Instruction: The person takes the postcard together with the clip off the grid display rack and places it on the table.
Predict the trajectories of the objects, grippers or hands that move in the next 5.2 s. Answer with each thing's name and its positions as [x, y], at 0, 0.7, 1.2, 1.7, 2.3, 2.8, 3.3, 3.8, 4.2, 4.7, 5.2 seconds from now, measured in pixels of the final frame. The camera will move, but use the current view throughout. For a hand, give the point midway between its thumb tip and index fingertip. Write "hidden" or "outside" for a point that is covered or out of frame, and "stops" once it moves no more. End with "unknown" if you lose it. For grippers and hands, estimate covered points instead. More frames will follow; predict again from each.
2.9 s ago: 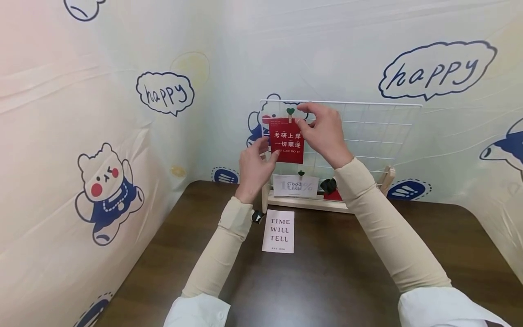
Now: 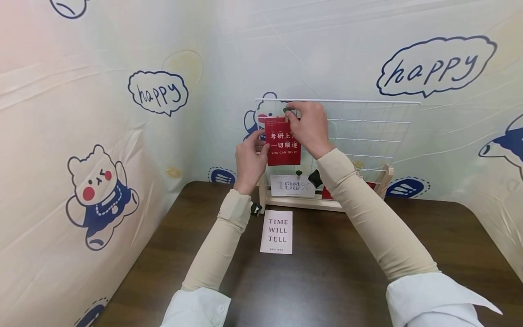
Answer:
red portrait postcard: [283, 142] [283, 142] [285, 143] [289, 146] [293, 147] [297, 151] [300, 157] [302, 163] [303, 168] [305, 175] [305, 182]
green heart wooden clip: [288, 114] [288, 111] [294, 112] [307, 118] [318, 127] [327, 138] [333, 147] [340, 154] [342, 159] [343, 163] [346, 168]
left hand: [261, 136] [260, 137] [261, 138] [265, 141] [268, 143] [273, 146] [276, 151] [278, 157] [280, 161] [281, 168] [283, 174]
right hand: [278, 108] [279, 107] [285, 108] [300, 113] [310, 123] [319, 134] [326, 143] [332, 152] [335, 157] [337, 161] [339, 165]

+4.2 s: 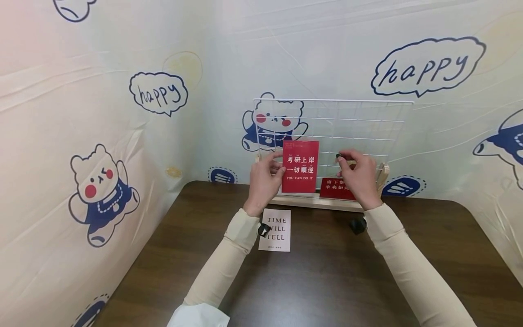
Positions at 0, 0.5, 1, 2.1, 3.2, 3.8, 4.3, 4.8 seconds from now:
red portrait postcard: [300, 166] [301, 174] [302, 181] [304, 195] [304, 207] [306, 213] [306, 217] [306, 219]
green heart wooden clip: [337, 158] [339, 162] [342, 167] [354, 178] [365, 188] [379, 192] [387, 200] [391, 206]
left hand: [277, 160] [279, 167] [280, 172] [283, 185] [284, 197] [285, 203] [286, 207] [286, 210]
right hand: [331, 155] [333, 160] [336, 164] [348, 175] [361, 183] [375, 189] [385, 195] [389, 201]

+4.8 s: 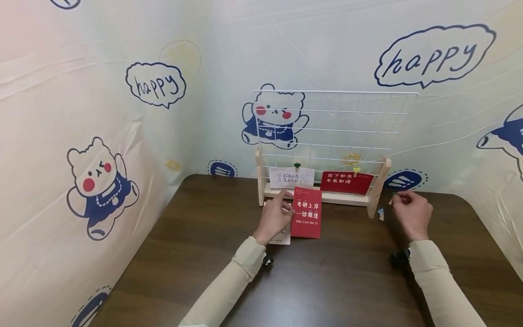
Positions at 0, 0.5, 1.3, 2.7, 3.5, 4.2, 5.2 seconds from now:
red portrait postcard: [306, 213] [308, 217] [307, 222] [308, 225] stops
green heart wooden clip: [392, 200] [395, 204] [397, 209] [389, 215] stops
left hand: [287, 205] [287, 209] [286, 212] [287, 215] [288, 219] [288, 208] [300, 186]
right hand: [391, 195] [394, 198] [395, 203] [385, 212] [385, 214] [386, 207] [372, 185]

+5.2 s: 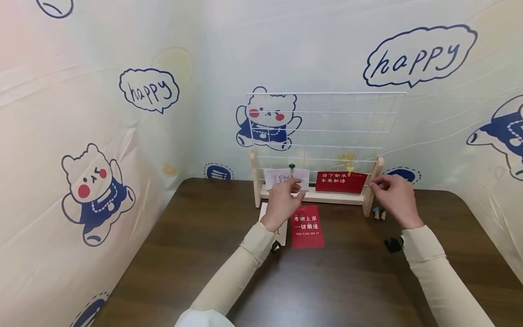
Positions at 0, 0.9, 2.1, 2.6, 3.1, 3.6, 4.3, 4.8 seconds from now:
left hand: [295, 187] [305, 180] [313, 176] stops
right hand: [365, 184] [351, 170] [345, 167] stops

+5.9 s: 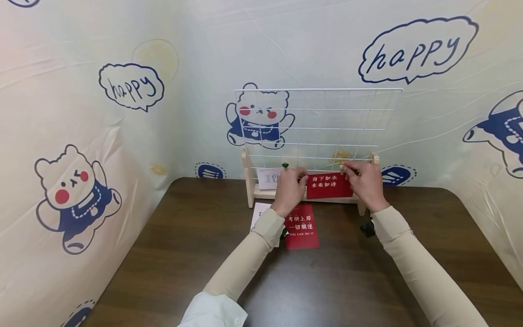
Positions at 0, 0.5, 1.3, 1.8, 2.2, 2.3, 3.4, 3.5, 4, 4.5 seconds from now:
red landscape postcard: [330, 185] [329, 189] [335, 197] [338, 206] [341, 210] [341, 212] [345, 221] [345, 221] stops
yellow wooden clip: [342, 168] [346, 167] [375, 165] [390, 174] [395, 187] [394, 191] [391, 205] [390, 206] [388, 212] [387, 213]
left hand: [301, 174] [299, 177] [304, 183] [308, 190] [310, 194] [311, 195] [315, 203] stops
right hand: [336, 165] [337, 164] [368, 161] [384, 171] [391, 183] [390, 187] [387, 201] [386, 202] [386, 208] [383, 210]

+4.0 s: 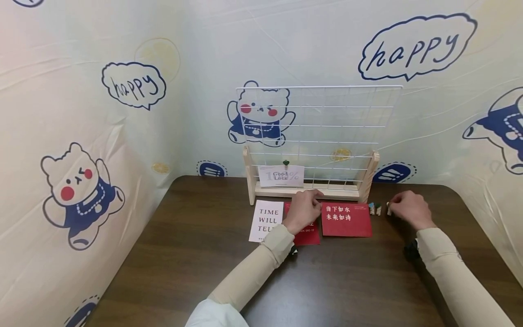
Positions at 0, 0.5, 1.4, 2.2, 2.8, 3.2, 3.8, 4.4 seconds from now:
left hand: [315, 200] [314, 204] [314, 209] [311, 206] [299, 195] [289, 189] [272, 178] [254, 174]
right hand: [386, 205] [383, 207] [380, 207] [382, 206] [375, 192] [361, 185] [334, 177] [313, 170]

